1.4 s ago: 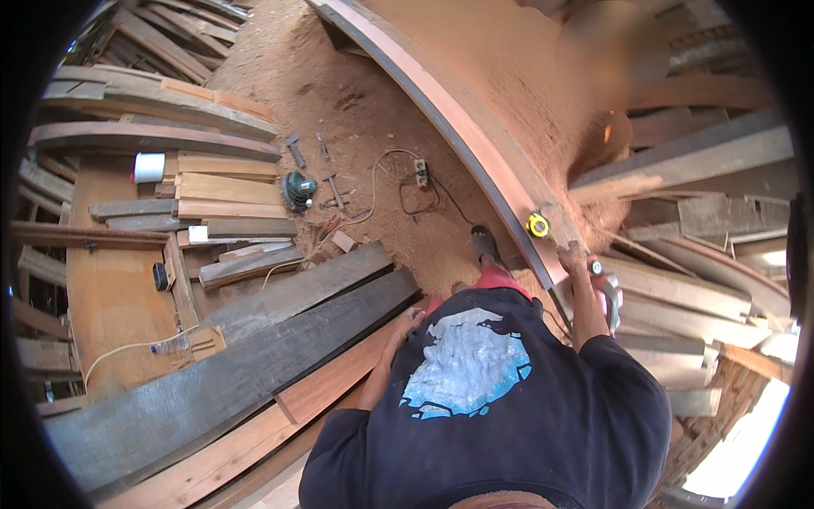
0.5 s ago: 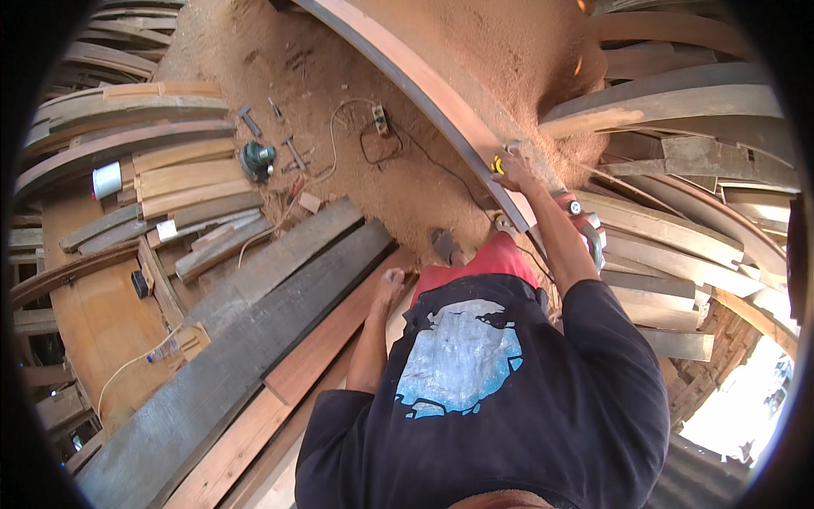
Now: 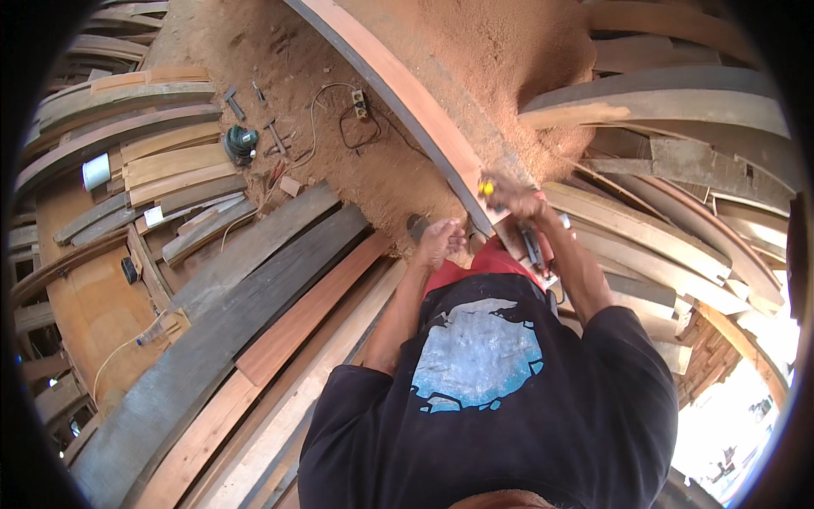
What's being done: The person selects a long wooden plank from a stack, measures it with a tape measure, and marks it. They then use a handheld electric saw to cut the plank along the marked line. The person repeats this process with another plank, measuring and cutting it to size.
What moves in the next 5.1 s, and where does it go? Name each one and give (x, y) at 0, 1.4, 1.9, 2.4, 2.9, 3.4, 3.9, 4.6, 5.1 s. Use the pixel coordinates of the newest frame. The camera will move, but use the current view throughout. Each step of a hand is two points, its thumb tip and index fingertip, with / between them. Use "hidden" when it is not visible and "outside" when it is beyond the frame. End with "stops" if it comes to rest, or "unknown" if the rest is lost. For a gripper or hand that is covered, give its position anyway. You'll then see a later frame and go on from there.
long reddish wooden plank with a dark edge: (404, 92) (413, 137) (395, 149) (392, 155) (391, 153) (381, 138) (341, 86) stops
yellow and black tape measure: (488, 190) (519, 207) (478, 226) (495, 226) (496, 226) (496, 226) (503, 176) (506, 178) (511, 189)
left hand: (452, 223)/(457, 224) (453, 232)/(456, 223) (413, 253)/(434, 239) (417, 255)/(431, 246) (417, 254)/(432, 245) (417, 256)/(433, 241) (426, 247)/(435, 239) (427, 241)/(432, 231) (431, 237)/(435, 230)
right hand: (486, 203)/(480, 179) (521, 213)/(513, 203) (482, 233)/(472, 224) (494, 237)/(481, 223) (500, 236)/(484, 220) (497, 235)/(483, 220) (497, 182)/(499, 166) (500, 191)/(503, 167) (464, 189)/(458, 186)

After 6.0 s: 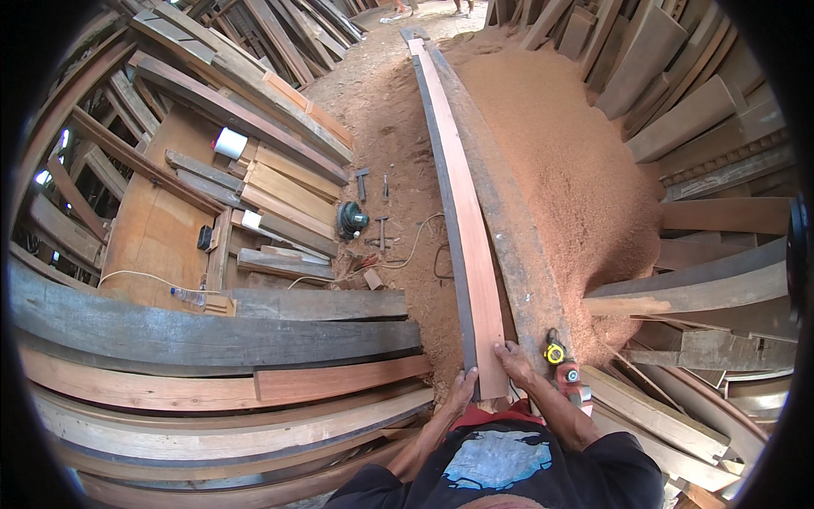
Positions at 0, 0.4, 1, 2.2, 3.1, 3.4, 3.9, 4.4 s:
long reddish wooden plank with a dark edge: (464, 216) (460, 215) (434, 205) (330, 184) (344, 187) (345, 184) (350, 177) (355, 183)
left hand: (474, 369)/(476, 368) (471, 367)/(472, 367) (433, 382)/(451, 364) (271, 360)/(339, 249) (271, 361)/(344, 241) (277, 365)/(351, 240) (286, 356)/(357, 236) (286, 361)/(363, 239)
right hand: (496, 345)/(493, 347) (493, 345)/(492, 344) (478, 334)/(469, 338) (516, 276)/(474, 211) (531, 263)/(487, 195) (532, 270)/(488, 199) (540, 251)/(502, 179) (547, 258)/(500, 192)

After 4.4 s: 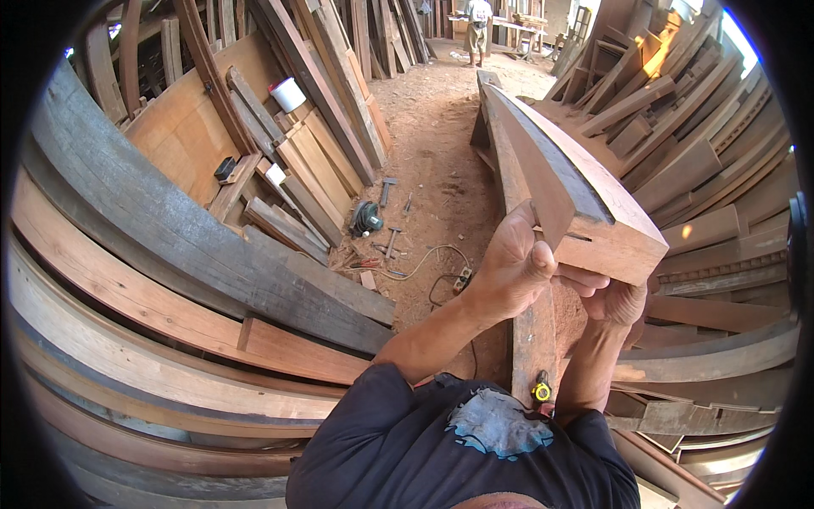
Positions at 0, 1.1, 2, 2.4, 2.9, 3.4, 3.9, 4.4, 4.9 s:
long reddish wooden plank with a dark edge: (563, 165) (552, 198) (589, 192) (593, 190) (584, 197) (542, 227) (499, 255) (508, 234) (504, 234)
left hand: (540, 254)/(565, 201) (543, 270)/(538, 247) (592, 227)/(564, 212) (598, 232)/(572, 216) (580, 247)/(558, 217) (467, 230)/(495, 239) (457, 316)/(490, 325) (453, 318)/(487, 328) (464, 324)/(458, 304)
right hand: (641, 262)/(610, 219) (604, 262)/(542, 246) (619, 232)/(574, 217) (620, 239)/(581, 224) (612, 244)/(569, 229) (545, 296)/(516, 288) (486, 350)/(481, 343) (484, 356)/(479, 350) (520, 359)/(530, 354)

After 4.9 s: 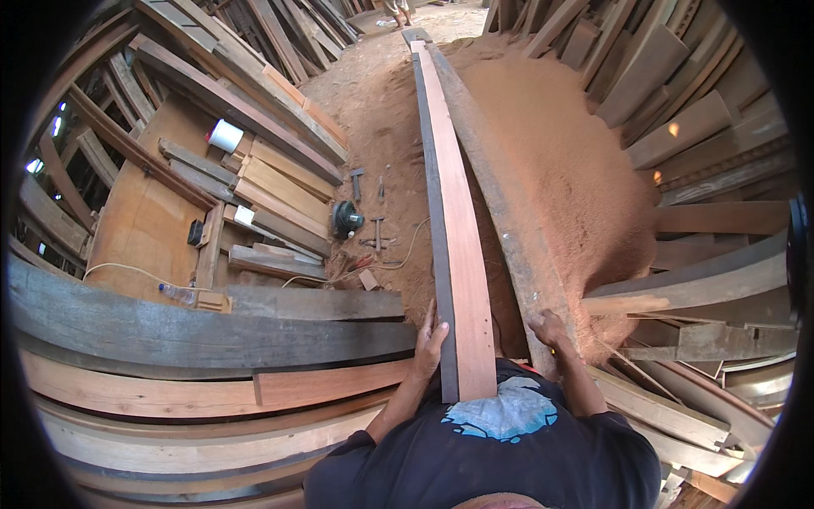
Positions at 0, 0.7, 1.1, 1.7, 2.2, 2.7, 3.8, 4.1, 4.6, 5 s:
long reddish wooden plank with a dark edge: (455, 216) (465, 235) (469, 243) (455, 258) (455, 258) (455, 258) (455, 258) (455, 258) (445, 215) (464, 221)
yellow and black tape measure: (559, 349) (555, 345) (546, 306) (492, 343) (550, 362) (546, 361) (551, 320) (555, 329) (560, 340) (563, 347)
left hand: (446, 321)/(439, 298) (439, 301)/(436, 279) (452, 294)/(453, 286) (439, 343)/(436, 340) (439, 361)/(433, 364) (433, 362)/(430, 364) (418, 361)/(426, 368) (425, 394)/(430, 401) (424, 321)/(456, 322) (439, 316)/(493, 320)
right hand: (531, 324)/(542, 313) (550, 349)/(560, 330) (561, 295)/(538, 289) (496, 360)/(479, 323) (550, 375)/(539, 355) (548, 374)/(537, 353) (549, 326)/(545, 317) (547, 342)/(559, 334) (550, 343)/(562, 327) (547, 349)/(562, 336)

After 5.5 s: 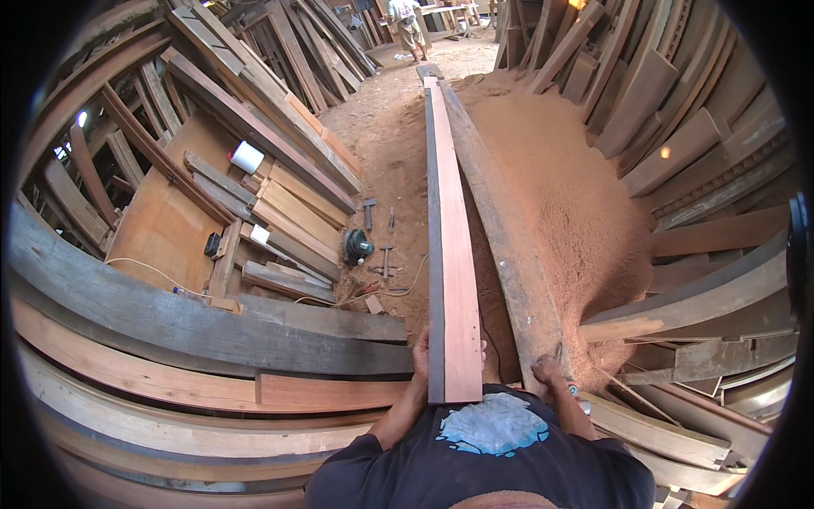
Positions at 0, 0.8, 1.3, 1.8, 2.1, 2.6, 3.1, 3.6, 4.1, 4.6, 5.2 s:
long reddish wooden plank with a dark edge: (450, 235) (401, 224) (376, 214) (370, 213) (370, 208) (399, 172) (405, 159) (410, 158) (412, 155) (420, 170) (401, 127)
left hand: (430, 327)/(474, 326) (391, 364)/(406, 366) (378, 359)/(395, 362) (377, 360)/(395, 364) (380, 364)/(398, 370) (391, 377)/(403, 382) (396, 362)/(405, 366) (418, 279)/(409, 293) (423, 337)/(410, 344) (437, 396)/(417, 397) (442, 379)/(420, 376)
right hand: (532, 368)/(536, 365) (533, 358)/(542, 352) (524, 356)/(532, 355) (487, 333)/(495, 334) (466, 307)/(470, 312) (443, 232)/(442, 247) (440, 215)/(424, 228) (433, 252)/(427, 273) (449, 184)/(440, 201) (451, 218)/(444, 229) (425, 161)/(418, 171)

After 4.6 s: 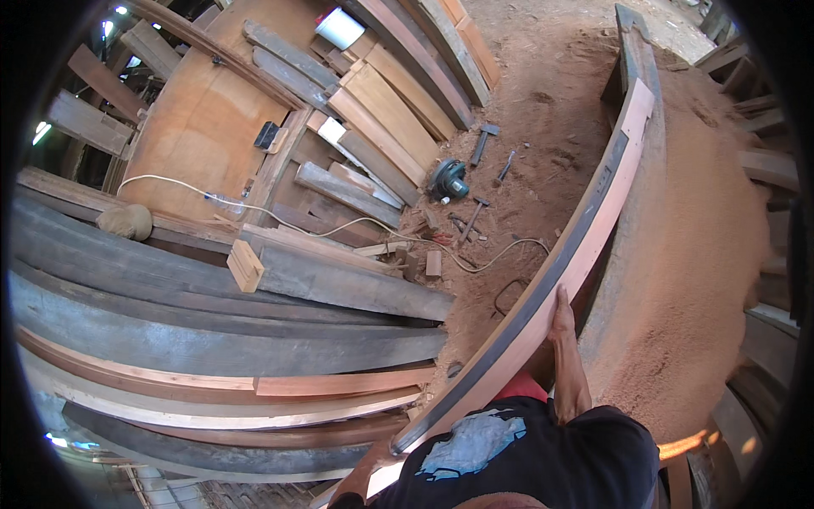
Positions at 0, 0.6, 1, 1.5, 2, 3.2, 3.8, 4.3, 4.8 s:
long reddish wooden plank with a dark edge: (563, 267) (580, 206) (575, 157) (657, 212) outside (633, 54) (689, 507) outside outside
left hand: (411, 456)/(400, 436) (431, 431)/(419, 410) (457, 396)/(444, 376) (476, 274)/(444, 220) outside (445, 11)/(571, 41) outside/(701, 288) (495, 286)/(520, 252) (539, 342)/(560, 356)
right hand: (563, 285)/(548, 283) (581, 253)/(563, 235) (590, 233)/(567, 186) (734, 229)/(692, 117) (548, 167)/(581, 136) unknown

